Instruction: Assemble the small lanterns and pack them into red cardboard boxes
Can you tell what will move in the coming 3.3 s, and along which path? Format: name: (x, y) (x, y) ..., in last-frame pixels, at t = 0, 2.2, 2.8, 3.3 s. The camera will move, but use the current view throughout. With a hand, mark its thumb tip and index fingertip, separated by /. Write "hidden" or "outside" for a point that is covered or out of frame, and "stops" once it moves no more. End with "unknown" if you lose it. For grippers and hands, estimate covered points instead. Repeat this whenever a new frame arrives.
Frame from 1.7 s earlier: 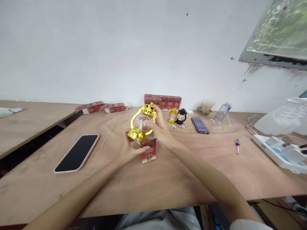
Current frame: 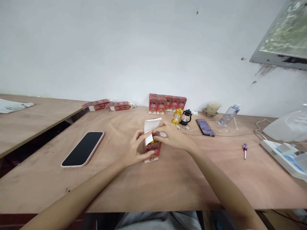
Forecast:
red cardboard box: (152, 148) (155, 144) (173, 96) (168, 106)
left hand: (152, 150)/(152, 131) (157, 159)/(156, 143) (158, 159)/(157, 145) (158, 160)/(158, 146)
right hand: (154, 137)/(150, 137) (153, 153)/(154, 138) (173, 102)/(174, 89) (171, 107)/(169, 97)

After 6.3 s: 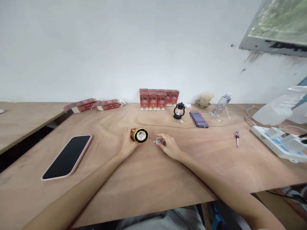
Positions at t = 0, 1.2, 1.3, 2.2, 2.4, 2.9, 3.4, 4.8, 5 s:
small gold lantern: (139, 135) (140, 137) (140, 137) (147, 141) (147, 142) (143, 140) (141, 137) (146, 141) (142, 136)
silver button battery: hidden (157, 142) (158, 141) (153, 142) (153, 143) (148, 141) hidden hidden hidden
right hand: (158, 143)/(155, 137) (158, 142)/(159, 143) (159, 139)/(159, 141) (158, 142)/(152, 144) (156, 143)/(153, 144) (151, 154)/(148, 144) (161, 141)/(157, 136) stops

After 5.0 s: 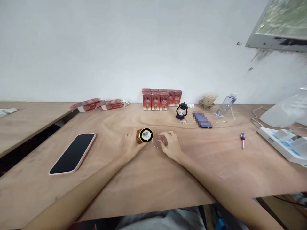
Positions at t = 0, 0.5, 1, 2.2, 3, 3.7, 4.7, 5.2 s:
small gold lantern: (144, 135) (148, 140) (151, 144) (147, 138) (149, 139) (149, 141) stops
white battery cover: (167, 136) (167, 136) hidden (164, 135) (157, 136) (155, 142) stops
silver button battery: hidden (160, 136) (157, 144) hidden hidden hidden hidden hidden
left hand: (147, 140)/(143, 131) (147, 143)/(146, 135) (152, 147)/(151, 138) (149, 143)/(146, 133) (151, 143)/(147, 135) stops
right hand: (162, 141)/(158, 138) (162, 138)/(161, 137) (158, 142)/(161, 141) (165, 136)/(162, 131) (160, 139)/(159, 138) (158, 147)/(155, 147) (156, 147)/(156, 151) (157, 146)/(157, 150)

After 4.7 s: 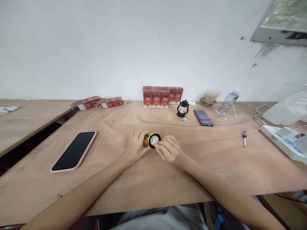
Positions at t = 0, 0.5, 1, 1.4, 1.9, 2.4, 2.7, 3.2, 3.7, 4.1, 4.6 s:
small gold lantern: (151, 140) (151, 140) (151, 139) (151, 139) (151, 140) (152, 140) (151, 140) (153, 144) (142, 132) (139, 131) (145, 135)
white battery cover: (155, 141) (156, 140) (156, 140) (156, 139) (156, 140) (156, 139) (157, 139) (158, 144) (143, 130) (139, 131) (146, 135)
left hand: (151, 142)/(150, 134) (152, 142)/(150, 133) (151, 142)/(150, 133) (152, 143)/(151, 133) (153, 143)/(150, 134) (153, 144)/(152, 136) (153, 145)/(151, 137) (152, 146)/(153, 137) (147, 135)/(141, 127) (146, 135)/(136, 128) (142, 140)/(144, 134)
right hand: (156, 145)/(157, 149) (158, 144)/(158, 148) (158, 144)/(157, 147) (158, 145)/(155, 145) (158, 145)/(155, 145) (160, 143)/(156, 144) (161, 141)/(157, 143) (156, 146)/(156, 138) (168, 137)/(163, 132) (170, 143)/(165, 138) (167, 141)/(163, 137)

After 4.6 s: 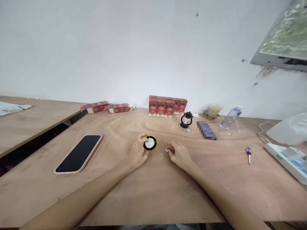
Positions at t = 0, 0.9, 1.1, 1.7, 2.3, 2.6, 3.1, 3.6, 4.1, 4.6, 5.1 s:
small gold lantern: (150, 143) (152, 146) (153, 147) (153, 149) (151, 148) (151, 148) (156, 150) (157, 151) stops
white battery cover: (150, 143) (153, 146) (153, 149) (154, 152) (152, 152) (153, 153) (160, 151) (161, 152) (162, 153) (162, 152) (163, 155)
small plastic pull tab: (166, 150) (166, 149) (166, 147) (163, 144) (161, 148) (161, 149) (167, 146) (163, 150) (164, 151) (164, 150) hidden
left hand: (146, 148)/(149, 142) (144, 152)/(152, 144) (146, 152)/(153, 146) (144, 156)/(154, 150) (143, 156)/(153, 150) (143, 155)/(154, 149) (153, 153)/(156, 144) (154, 154)/(157, 146) (155, 154)/(157, 147) (153, 153)/(157, 146) (153, 154)/(159, 148)
right hand: (171, 151)/(167, 147) (169, 150)/(166, 152) (170, 148)/(165, 148) (171, 150)/(161, 146) (166, 150)/(160, 151) (165, 150)/(161, 151) (169, 148)/(168, 148) (167, 152)/(164, 153) (166, 151)/(166, 152) (168, 151)/(163, 153) (164, 153)/(167, 147)

